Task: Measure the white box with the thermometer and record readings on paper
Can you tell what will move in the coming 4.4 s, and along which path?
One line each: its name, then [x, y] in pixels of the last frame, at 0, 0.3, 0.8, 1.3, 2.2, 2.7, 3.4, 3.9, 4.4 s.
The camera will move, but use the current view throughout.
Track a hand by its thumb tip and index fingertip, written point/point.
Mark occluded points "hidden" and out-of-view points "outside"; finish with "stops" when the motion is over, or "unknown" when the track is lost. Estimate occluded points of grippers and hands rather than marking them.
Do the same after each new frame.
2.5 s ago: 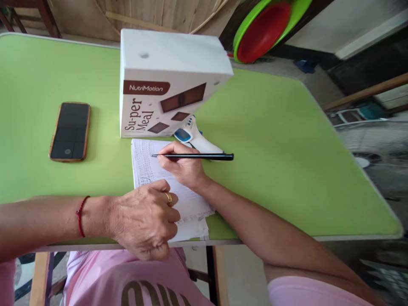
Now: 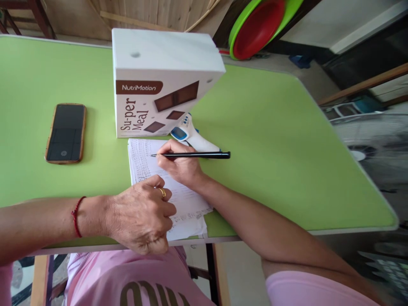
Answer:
black pen: [191, 155] [196, 152] [193, 152] [196, 152] [192, 152] [197, 172] [153, 178] [150, 174] [150, 174]
white Super Meal box: [162, 82] [162, 82] [162, 82] [162, 82] [162, 82] [162, 82] [162, 82] [155, 88] [143, 67]
white and blue infrared thermometer: [193, 136] [193, 136] [193, 136] [193, 136] [193, 136] [193, 136] [193, 136] [190, 131] [231, 118]
left hand: [160, 232]/[148, 231] [158, 230]/[147, 230] [159, 228]/[149, 229] [160, 228]/[149, 229] [157, 231]/[147, 230] [155, 231]/[145, 230] [145, 136]/[125, 127] [142, 128]/[124, 95] [134, 111]/[127, 109]
right hand: [158, 155]/[162, 159] [161, 153]/[164, 156] [159, 153]/[163, 157] [161, 153]/[163, 157] [160, 152]/[163, 157] [169, 150]/[165, 150] [176, 165]/[174, 173] [185, 141]/[191, 134] [197, 135]/[188, 123]

